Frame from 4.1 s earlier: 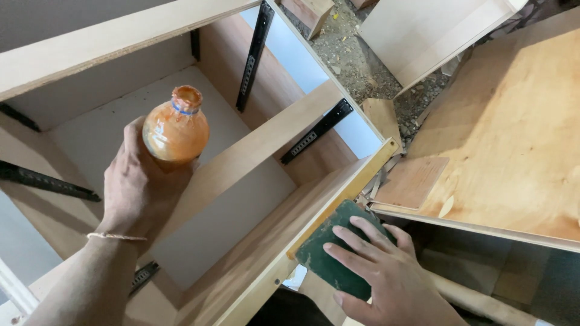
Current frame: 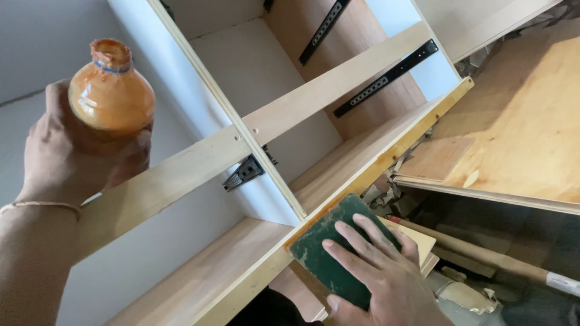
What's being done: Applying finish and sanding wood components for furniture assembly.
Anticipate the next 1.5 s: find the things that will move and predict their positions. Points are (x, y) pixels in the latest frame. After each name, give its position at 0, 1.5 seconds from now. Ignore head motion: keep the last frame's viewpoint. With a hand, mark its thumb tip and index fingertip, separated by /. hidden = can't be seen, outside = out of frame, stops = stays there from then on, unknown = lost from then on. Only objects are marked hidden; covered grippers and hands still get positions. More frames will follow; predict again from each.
dark green flat spreader card: (344, 252) (330, 275)
right hand: (333, 299)/(333, 244) (314, 323)/(313, 273)

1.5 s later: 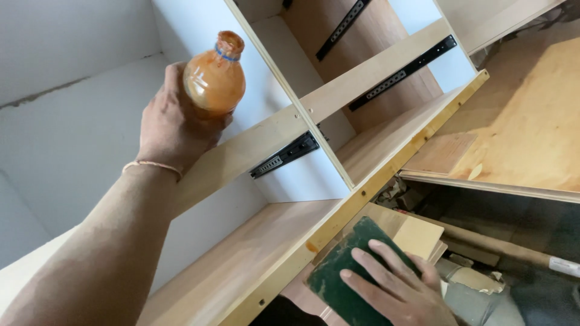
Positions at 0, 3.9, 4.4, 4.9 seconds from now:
plastic bottle of orange adhesive: (213, 86) hidden outside outside
dark green flat spreader card: (362, 272) (343, 248) (307, 280) (312, 267)
right hand: (347, 317)/(348, 270) (344, 289)/(331, 246) outside/(295, 278) (321, 310)/(301, 265)

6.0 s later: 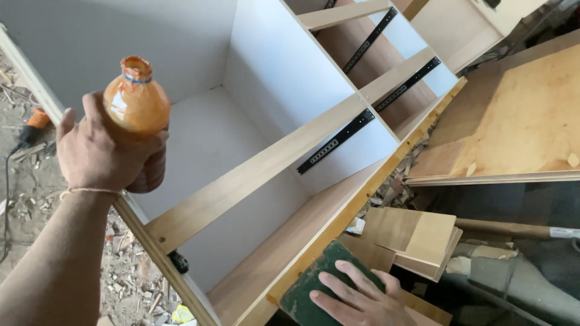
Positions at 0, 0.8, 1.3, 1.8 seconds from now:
plastic bottle of orange adhesive: (138, 115) (173, 114) (176, 130) (190, 136)
dark green flat spreader card: (333, 290) (325, 316) outside outside
left hand: (164, 138)/(105, 103) (195, 135)/(145, 102) (193, 149)/(149, 120) (204, 153)/(165, 126)
right hand: (331, 324)/(320, 292) outside/(313, 317) outside outside

